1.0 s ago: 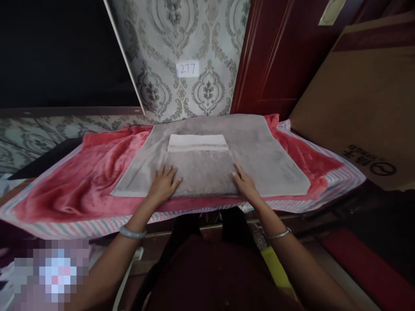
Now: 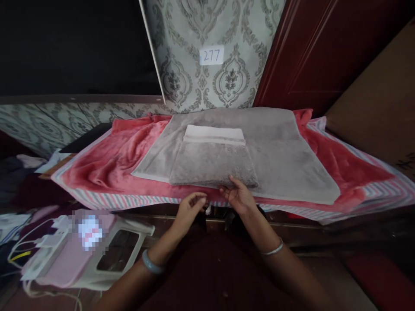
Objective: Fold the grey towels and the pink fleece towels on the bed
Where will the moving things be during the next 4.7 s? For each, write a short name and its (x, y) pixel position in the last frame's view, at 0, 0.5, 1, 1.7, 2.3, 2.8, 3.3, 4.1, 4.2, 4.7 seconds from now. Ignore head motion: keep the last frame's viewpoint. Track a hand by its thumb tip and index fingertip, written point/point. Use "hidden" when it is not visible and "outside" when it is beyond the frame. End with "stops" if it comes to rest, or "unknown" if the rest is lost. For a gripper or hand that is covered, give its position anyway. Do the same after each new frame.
small grey towel with white band: (213, 156) (212, 156) (205, 161) (202, 166) (204, 163) (213, 164) (219, 167) (240, 181) (236, 181) (234, 177)
left hand: (206, 198)/(206, 197) (200, 169)/(204, 168) (196, 174)/(191, 169) (188, 177)/(184, 177) (191, 176)/(185, 172) (209, 180)/(213, 188) (213, 194)/(213, 213) (218, 145)/(215, 144) (218, 145)/(215, 144) (218, 141)/(215, 140)
right hand: (226, 175)/(227, 176) (226, 176)/(226, 177) (239, 197)/(228, 208) (241, 148)/(242, 146) (245, 163)/(238, 165) (231, 186)/(214, 190) (238, 188)/(233, 188) (281, 178)/(278, 180) (280, 183)/(274, 184) (277, 180)/(271, 182)

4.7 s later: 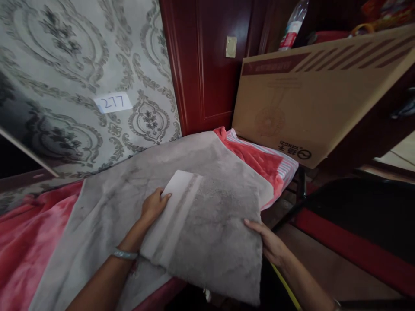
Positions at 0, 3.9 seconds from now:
small grey towel with white band: (204, 229) outside
left hand: (168, 194)/(165, 192) (413, 147)/(406, 143)
right hand: (244, 220)/(238, 218) outside

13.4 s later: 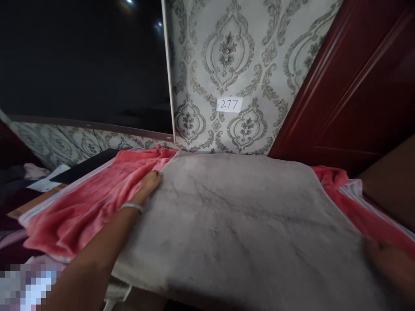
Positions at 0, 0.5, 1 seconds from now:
large grey towel: (243, 212) (240, 208) (228, 204)
left hand: (159, 174)/(160, 177) (169, 160)/(167, 162) (174, 159)/(169, 157)

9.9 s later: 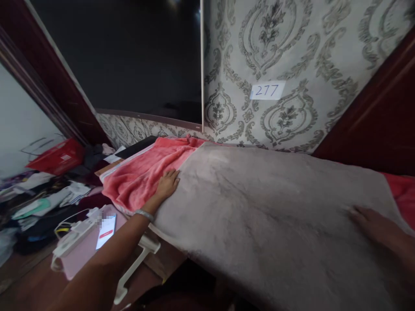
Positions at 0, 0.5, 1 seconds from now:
large grey towel: (263, 207) (260, 207) (248, 201)
left hand: (178, 178)/(179, 171) (176, 174)/(178, 170) (180, 169)/(181, 165)

